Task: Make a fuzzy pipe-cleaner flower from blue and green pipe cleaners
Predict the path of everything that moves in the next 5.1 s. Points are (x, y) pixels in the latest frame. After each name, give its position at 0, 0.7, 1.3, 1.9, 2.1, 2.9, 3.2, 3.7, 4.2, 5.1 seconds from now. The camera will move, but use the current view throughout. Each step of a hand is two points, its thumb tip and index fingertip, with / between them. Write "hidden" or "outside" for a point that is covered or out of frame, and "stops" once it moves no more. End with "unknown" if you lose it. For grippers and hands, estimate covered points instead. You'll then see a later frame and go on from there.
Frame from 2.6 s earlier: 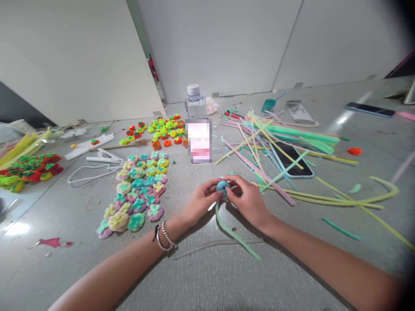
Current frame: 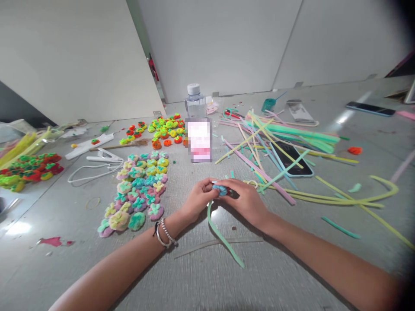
blue pipe-cleaner flower with long green stem: (219, 190) (222, 185) (220, 182) (219, 184) (217, 183) (212, 191) (209, 189) (210, 190) (211, 190) (220, 181)
left hand: (225, 191)/(224, 185) (221, 183)/(222, 176) (218, 180)/(218, 172) (220, 185)/(219, 178) (220, 183)/(221, 176) (212, 177)/(216, 192) (219, 180)/(215, 194) (218, 179)/(214, 195) (219, 178)/(214, 195) (223, 184)/(219, 171)
right hand: (219, 195)/(212, 184) (220, 191)/(218, 178) (219, 192)/(218, 175) (222, 193)/(214, 193) (224, 190)/(216, 190) (223, 195)/(225, 199) (220, 208)/(221, 210) (220, 213)/(218, 215) (219, 215)/(217, 215) (225, 185)/(224, 179)

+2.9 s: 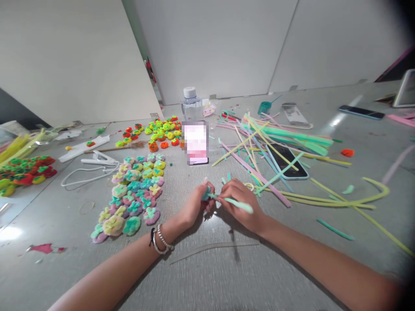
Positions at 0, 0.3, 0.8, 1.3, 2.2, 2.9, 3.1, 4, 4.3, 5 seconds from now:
blue pipe-cleaner flower with long green stem: (208, 194) (205, 192) (206, 193) (207, 194) (217, 184) (216, 188) (219, 187) stops
left hand: (208, 180)/(212, 195) (215, 183)/(211, 197) (214, 182)/(210, 198) (215, 181)/(210, 198) (219, 187)/(216, 174) (216, 185)/(216, 183) (216, 189)/(220, 183) (222, 198)/(221, 182) (222, 198)/(223, 184) (219, 194)/(221, 185)
right hand: (219, 198)/(221, 203) (216, 211)/(217, 214) (216, 216)/(214, 218) (215, 219)/(213, 219) (222, 188)/(220, 182) (220, 193)/(219, 188) (222, 190)/(221, 189) (221, 189)/(220, 190) (221, 191)/(223, 194) (223, 193)/(225, 196)

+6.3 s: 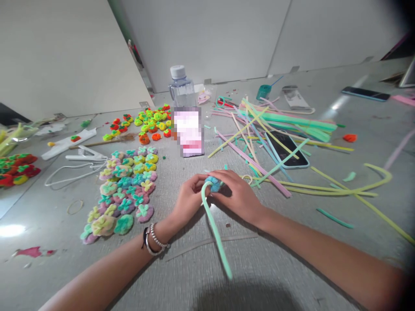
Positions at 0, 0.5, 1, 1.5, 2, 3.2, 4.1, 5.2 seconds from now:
left hand: (217, 186)/(214, 182) (217, 185)/(214, 182) (215, 182)/(217, 175) (212, 180)/(216, 179) (210, 177)/(214, 185) (212, 179)/(213, 177) (213, 180)/(212, 178) (219, 185)/(220, 178)
right hand: (211, 193)/(206, 175) (212, 192)/(210, 179) (215, 187)/(215, 175) (214, 188)/(211, 176) (215, 189)/(212, 180) (221, 180)/(215, 172) (217, 182)/(213, 176) (218, 187)/(216, 186)

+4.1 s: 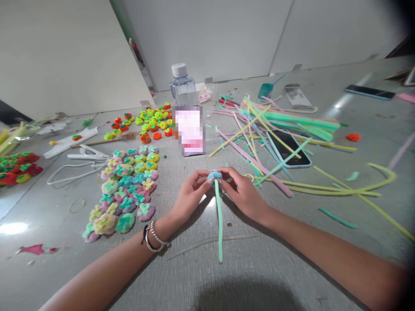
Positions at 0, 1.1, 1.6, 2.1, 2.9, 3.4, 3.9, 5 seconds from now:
left hand: (214, 179)/(213, 177) (220, 184)/(221, 177) (215, 179)/(216, 171) (214, 179)/(217, 177) (217, 183)/(214, 185) (215, 180)/(210, 177) (210, 182)/(208, 176) (212, 183)/(214, 185)
right hand: (218, 181)/(214, 175) (219, 187)/(217, 186) (218, 185)/(216, 176) (214, 188)/(209, 173) (214, 190)/(204, 176) (214, 188)/(211, 175) (221, 184)/(214, 186) (218, 187)/(218, 196)

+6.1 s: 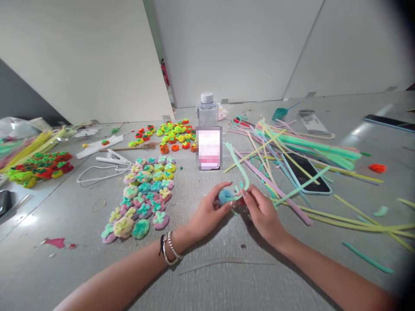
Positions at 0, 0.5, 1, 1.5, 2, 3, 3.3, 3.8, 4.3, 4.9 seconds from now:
left hand: (235, 203)/(232, 185) (236, 207)/(233, 191) (237, 207)/(235, 193) (234, 206)/(235, 194) (237, 205)/(231, 187) (226, 191)/(233, 199) (231, 195)/(234, 201) (233, 195)/(235, 203) (231, 194)/(232, 207) (222, 188)/(236, 200)
right hand: (242, 193)/(243, 203) (242, 194)/(244, 203) (240, 195)/(242, 204) (241, 197)/(242, 207) (241, 196)/(242, 204) (237, 196)/(236, 192) (233, 198)/(231, 191) (233, 202)/(230, 196) (228, 208)/(222, 191) (232, 202)/(229, 193)

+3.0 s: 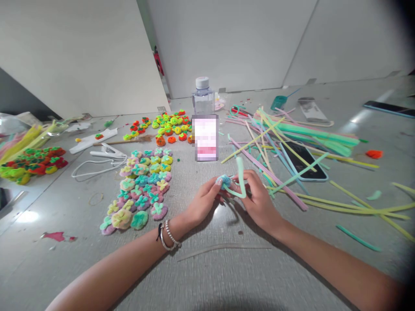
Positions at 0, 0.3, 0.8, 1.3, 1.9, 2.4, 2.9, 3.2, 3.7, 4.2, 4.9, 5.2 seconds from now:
blue pipe-cleaner flower with long green stem: (224, 182) (227, 184) (228, 187) (229, 189) (229, 188) (232, 186) (232, 187) (230, 186) (229, 184) (222, 180) stops
left hand: (222, 181)/(230, 188) (228, 184)/(231, 190) (230, 184)/(232, 192) (228, 183)/(229, 196) (219, 177)/(233, 190) (228, 185)/(229, 200) (229, 183)/(232, 188) (230, 185)/(229, 188) (226, 184)/(228, 188) (222, 178)/(220, 184) (229, 186)/(228, 173) (227, 184)/(226, 171)
right hand: (234, 185)/(233, 181) (230, 187)/(228, 181) (230, 191)/(227, 185) (225, 198)/(219, 180) (229, 191)/(226, 183) (230, 192)/(230, 184) (231, 190)/(231, 184) (231, 191)/(229, 184) (228, 196)/(227, 185) (230, 195)/(225, 195) (240, 181)/(238, 183) (236, 181)/(234, 184)

